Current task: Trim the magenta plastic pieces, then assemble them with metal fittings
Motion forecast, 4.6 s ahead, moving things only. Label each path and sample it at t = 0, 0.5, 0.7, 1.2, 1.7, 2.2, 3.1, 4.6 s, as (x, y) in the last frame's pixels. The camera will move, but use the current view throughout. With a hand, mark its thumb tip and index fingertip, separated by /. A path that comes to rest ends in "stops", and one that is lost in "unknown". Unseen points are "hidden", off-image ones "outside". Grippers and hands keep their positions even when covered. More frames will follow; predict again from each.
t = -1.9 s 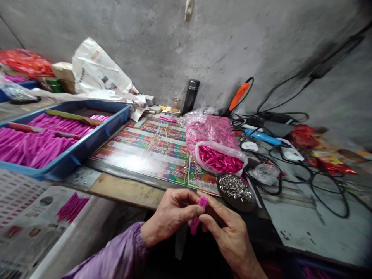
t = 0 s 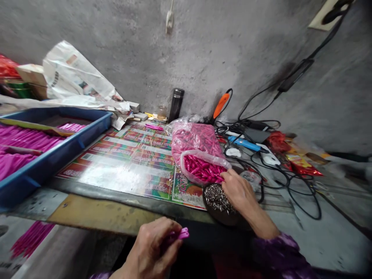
pair of magenta plastic sticks: (177, 236) (179, 256) (180, 265) (179, 275) outside outside outside hidden
glossy magenta tapered cap: hidden (219, 228) (214, 244) (210, 261) outside (193, 277) outside outside
left hand: (180, 237)/(181, 240) (183, 258)/(185, 261) (184, 267)/(187, 270) (181, 277)/outside outside outside outside outside
right hand: (227, 181)/(220, 182) (222, 232)/(219, 231) (214, 249)/(213, 232) (205, 263)/(208, 261) outside/(191, 275) (194, 278)/(187, 270) (195, 273)/outside (181, 278)/outside

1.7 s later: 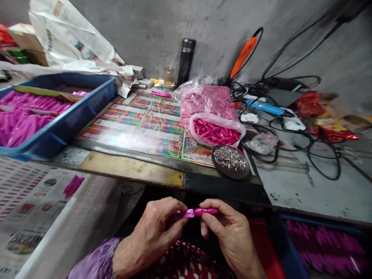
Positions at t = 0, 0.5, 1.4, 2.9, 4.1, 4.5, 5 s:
glossy magenta tapered cap: (205, 212) (200, 210) (197, 213) (188, 220) (189, 228) (189, 226) (196, 207)
left hand: (182, 218)/(187, 219) (180, 219)/(182, 221) (181, 217)/(184, 220) (180, 221)/(181, 229) (181, 228)/(181, 231) (183, 227)/(181, 229) (185, 205)/(189, 208)
right hand: (199, 211)/(198, 209) (200, 211)/(195, 207) (201, 207)/(197, 216) (190, 211)/(189, 226) (186, 230)/(184, 229) (186, 228)/(184, 228) (237, 187)/(234, 184)

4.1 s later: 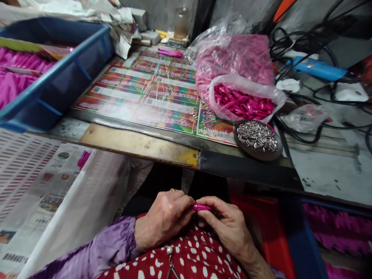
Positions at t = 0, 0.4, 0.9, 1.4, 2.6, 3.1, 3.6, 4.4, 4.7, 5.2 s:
glossy magenta tapered cap: (202, 207) (202, 206) (213, 189) (212, 183) (211, 196) hidden hidden (212, 182) (213, 183) (213, 188)
left hand: (194, 207)/(193, 209) (196, 206)/(193, 207) (199, 186)/(204, 189) (200, 181)/(204, 183) (203, 194)/(203, 198) (197, 192)/(201, 200) (206, 191)/(210, 194) (200, 181)/(203, 182) (201, 182)/(204, 184) (201, 185)/(203, 189)
right hand: (199, 209)/(196, 208) (199, 208)/(197, 206) (268, 171)/(264, 167) (264, 157)/(266, 147) (217, 190)/(215, 199) (218, 195)/(209, 197) (221, 197)/(211, 194) (253, 152)/(248, 146) (256, 152)/(248, 151) (260, 156)/(255, 159)

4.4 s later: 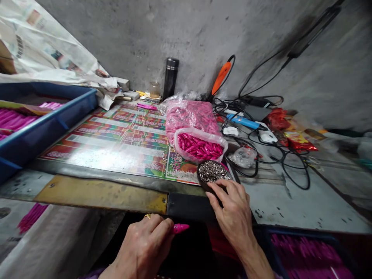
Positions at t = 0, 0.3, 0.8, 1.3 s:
glossy magenta tapered cap: (181, 228) (181, 230) (180, 236) (176, 241)
left hand: (169, 229)/(172, 229) (169, 231)/(173, 232) (168, 235)/(171, 239) (166, 241)/(168, 247)
right hand: (211, 190)/(209, 185) (213, 191)/(208, 189) (214, 195)/(212, 198) (187, 241)/(181, 250)

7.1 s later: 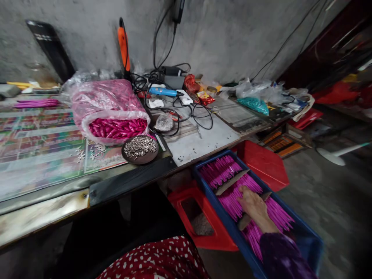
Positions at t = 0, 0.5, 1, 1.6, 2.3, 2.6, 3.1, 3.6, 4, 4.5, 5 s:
magenta plastic stick: hidden hidden hidden (71, 249) (90, 238) (84, 229) (50, 175) (57, 162) (68, 206) (97, 185) (94, 183)
magenta plastic stick: hidden hidden (190, 194) (92, 238) (94, 235) (88, 226) (54, 174) (63, 159) (72, 206) (99, 186) (96, 185)
right hand: (236, 195)/(239, 192) (238, 195)/(243, 199) (183, 193)/(185, 190) (76, 242)/(84, 217) (91, 237)/(95, 212) (80, 227)/(88, 204) (36, 177)/(53, 154) (40, 162)/(57, 144) (67, 190)/(74, 183) (90, 185)/(101, 186) (121, 136)/(121, 139)

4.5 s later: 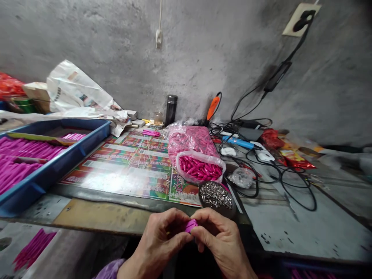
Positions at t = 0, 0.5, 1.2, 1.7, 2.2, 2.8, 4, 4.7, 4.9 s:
magenta plastic stick: (189, 226) (179, 217) (174, 218) (171, 227) (173, 246) (178, 270) hidden hidden hidden
magenta plastic stick: (192, 229) (180, 221) (175, 220) (172, 230) (174, 250) (179, 275) hidden hidden hidden
glossy magenta tapered cap: hidden hidden hidden hidden (207, 238) (205, 264) outside outside outside
left hand: (196, 235)/(190, 232) (181, 221)/(184, 223) (173, 219)/(177, 221) (173, 229)/(175, 232) (176, 248)/(180, 251) (178, 273)/(185, 275) outside outside outside
right hand: (190, 225)/(191, 228) (205, 180)/(202, 181) (204, 169)/(204, 168) (211, 170)/(207, 169) (203, 240)/(202, 235) (201, 267)/(198, 262) (190, 268)/outside outside outside

